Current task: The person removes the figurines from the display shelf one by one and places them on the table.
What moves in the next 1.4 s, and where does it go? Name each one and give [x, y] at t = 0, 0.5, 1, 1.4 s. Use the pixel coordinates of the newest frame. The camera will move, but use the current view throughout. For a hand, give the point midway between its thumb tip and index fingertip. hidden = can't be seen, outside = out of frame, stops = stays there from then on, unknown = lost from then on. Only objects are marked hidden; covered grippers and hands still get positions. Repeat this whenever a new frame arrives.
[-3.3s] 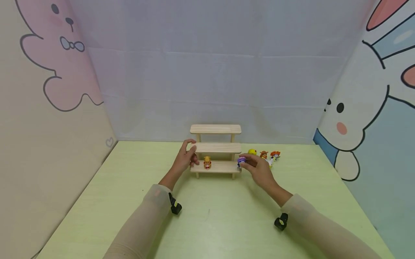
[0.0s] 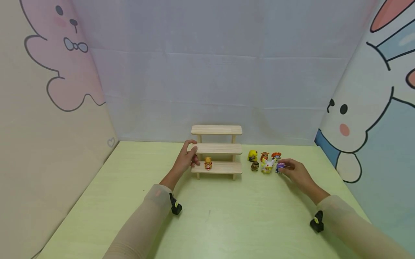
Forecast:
right hand: [277, 165] [280, 161] [280, 152] [267, 148]

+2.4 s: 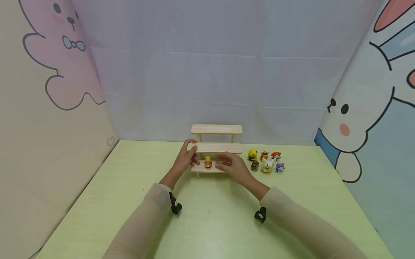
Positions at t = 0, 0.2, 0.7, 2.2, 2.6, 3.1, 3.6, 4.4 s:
orange and yellow figurine: [208, 163] [208, 163] [208, 162] [227, 164] [235, 164] [248, 166] [255, 174] [255, 177]
right hand: [214, 160] [209, 160] [205, 160] [225, 162] [233, 161] [247, 163] [253, 171] [254, 174]

